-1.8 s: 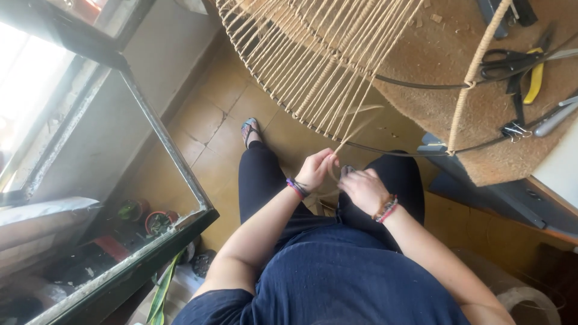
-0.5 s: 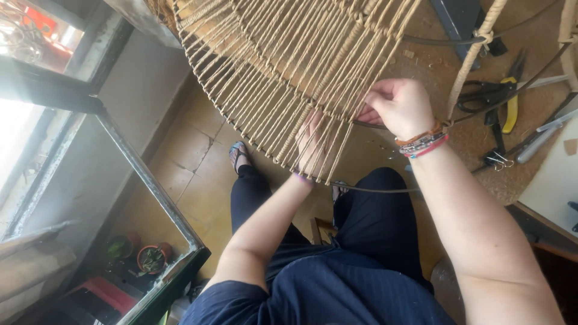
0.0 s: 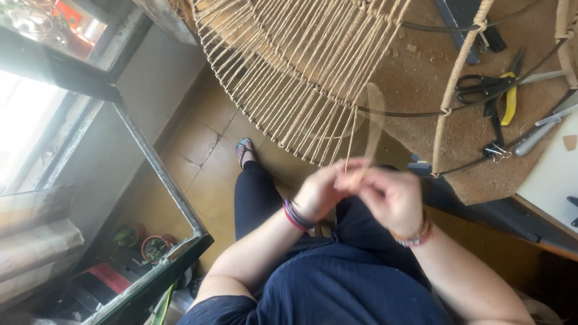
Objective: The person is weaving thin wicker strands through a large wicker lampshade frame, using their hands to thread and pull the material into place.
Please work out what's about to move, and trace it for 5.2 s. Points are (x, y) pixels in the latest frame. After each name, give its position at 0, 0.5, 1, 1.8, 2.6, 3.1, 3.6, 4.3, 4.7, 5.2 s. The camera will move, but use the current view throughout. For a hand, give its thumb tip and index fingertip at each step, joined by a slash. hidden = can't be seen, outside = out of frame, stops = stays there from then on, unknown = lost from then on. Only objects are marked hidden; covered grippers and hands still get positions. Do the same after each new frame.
thin wicker strand: (372, 144) (362, 171) (391, 198) (394, 178) (357, 123) (356, 170) (387, 154) (419, 144) (364, 134) (379, 143)
left hand: (342, 157)/(367, 153) (345, 181)/(341, 206) (350, 199)/(330, 202) (345, 198)/(327, 202) (370, 140)/(360, 118) (406, 42)/(393, 42) (416, 35)/(415, 27) (365, 181)/(359, 187) (348, 150)/(360, 160) (352, 166)/(345, 159)
right hand: (346, 182)/(345, 192) (367, 214)/(366, 208) (395, 198)/(375, 203) (416, 184)/(387, 157) (351, 112)/(358, 121) (438, 3)/(426, 6) (457, 47)/(437, 37) (452, 53)/(413, 50) (366, 194)/(375, 200) (370, 175)/(358, 170)

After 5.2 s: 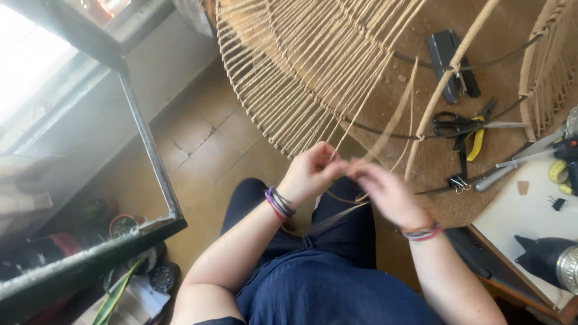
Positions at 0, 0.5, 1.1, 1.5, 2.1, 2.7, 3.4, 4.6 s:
thin wicker strand: (377, 149) (435, 150) (445, 97) (450, 173) (406, 86) (405, 105) (408, 147) (437, 176)
left hand: (346, 167)/(339, 160) (363, 123)/(367, 111) (392, 106)/(401, 71) (378, 115)/(405, 90) (385, 129)/(382, 102) (414, 157)/(421, 127) (390, 126)/(392, 155) (379, 141)/(378, 145)
right hand: (362, 181)/(350, 174) (381, 169)/(371, 143) outside/(462, 9) (380, 210)/(374, 209) (428, 72)/(425, 74) (404, 78)/(411, 79) (445, 159)/(436, 168) (425, 245)/(415, 246)

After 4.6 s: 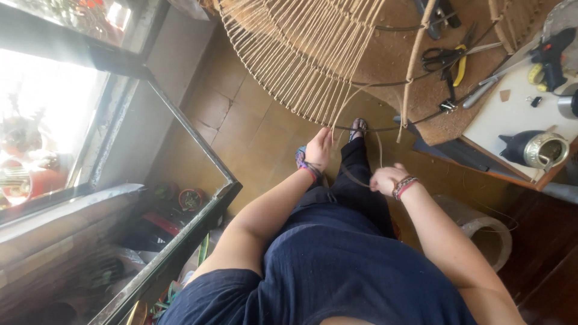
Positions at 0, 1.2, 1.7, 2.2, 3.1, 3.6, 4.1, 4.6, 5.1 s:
thin wicker strand: (375, 144) (333, 144) (366, 138) (337, 207) (338, 187) (343, 164) (341, 93) (354, 38) (351, 79)
left hand: (331, 133)/(333, 133) (332, 117)/(326, 116) (332, 145)/(333, 144) (336, 145)/(342, 167) (339, 153)/(331, 168) (331, 139)/(336, 153) (326, 129)/(319, 132) (346, 54)/(345, 55) (348, 105)/(344, 114)
right hand: (375, 188)/(370, 189) (340, 127)/(337, 130) (352, 147)/(348, 151) (356, 184)/(355, 189) (351, 179)/(348, 178) (369, 161)/(365, 158) (345, 73)/(353, 75) (361, 43)/(353, 43) (377, 47)/(364, 56)

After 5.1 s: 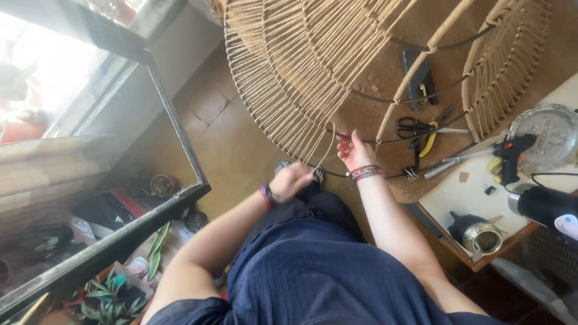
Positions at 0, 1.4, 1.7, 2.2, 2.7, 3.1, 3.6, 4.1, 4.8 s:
thin wicker strand: (325, 152) (330, 205) (340, 134) (336, 119) (354, 177) (373, 96) (354, 146) (313, 169) (321, 138)
left hand: (311, 178)/(308, 182) (299, 158)/(315, 139) (317, 158)/(322, 135) (341, 161)/(337, 133) (357, 92)/(355, 94) (369, 99)/(362, 100) (327, 128)/(327, 128) (311, 141)/(319, 103) (328, 131)/(326, 120)
right hand: (358, 130)/(346, 133) (340, 210)/(340, 214) (355, 136)/(348, 136) (339, 111)/(341, 115) (385, 78)/(375, 77) (405, 92)/(384, 101) (401, 103)/(375, 110) (381, 69)/(374, 72) (334, 149)/(330, 146)

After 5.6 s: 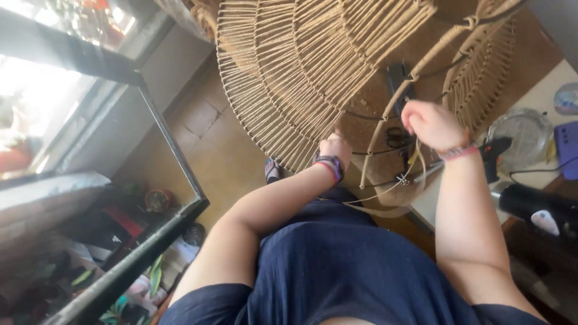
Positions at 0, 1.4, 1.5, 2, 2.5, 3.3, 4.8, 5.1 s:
thin wicker strand: (415, 162) (382, 111) (420, 73) (397, 134) (340, 173) (385, 194) (343, 169) (444, 92)
left hand: (341, 146)/(339, 130) (407, 71)/(397, 73) (414, 79)/(406, 83) (371, 134)/(362, 137) (350, 132)/(355, 101) (356, 118)/(384, 104) (392, 97)/(388, 96) (391, 97)/(386, 99)
right hand: (411, 121)/(401, 130) (437, 68)/(425, 60) (418, 95)/(419, 83) (410, 92)/(414, 103) (382, 121)/(392, 87) (417, 106)/(441, 98) (406, 60)/(403, 55) (390, 64)/(390, 60)

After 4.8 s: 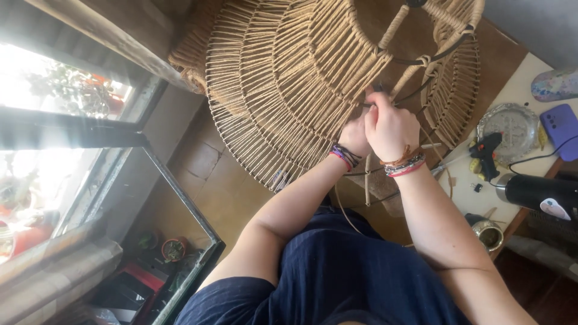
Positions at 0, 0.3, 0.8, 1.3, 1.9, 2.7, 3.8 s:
thin wicker strand: (341, 206) (415, 122) (420, 94) (428, 122) (419, 152) (440, 142) (436, 122)
left hand: (372, 130)/(368, 130) (371, 130)/(366, 132) (369, 110)/(369, 104) (431, 57)/(423, 60) (436, 52)/(427, 59) (380, 157)/(372, 166) (399, 94)/(394, 73)
right hand: (374, 106)/(371, 102) (361, 109)/(361, 105) (396, 85)/(383, 85) (406, 100)/(398, 83) (387, 168)/(396, 177) (397, 106)/(395, 103) (397, 92)/(396, 97)

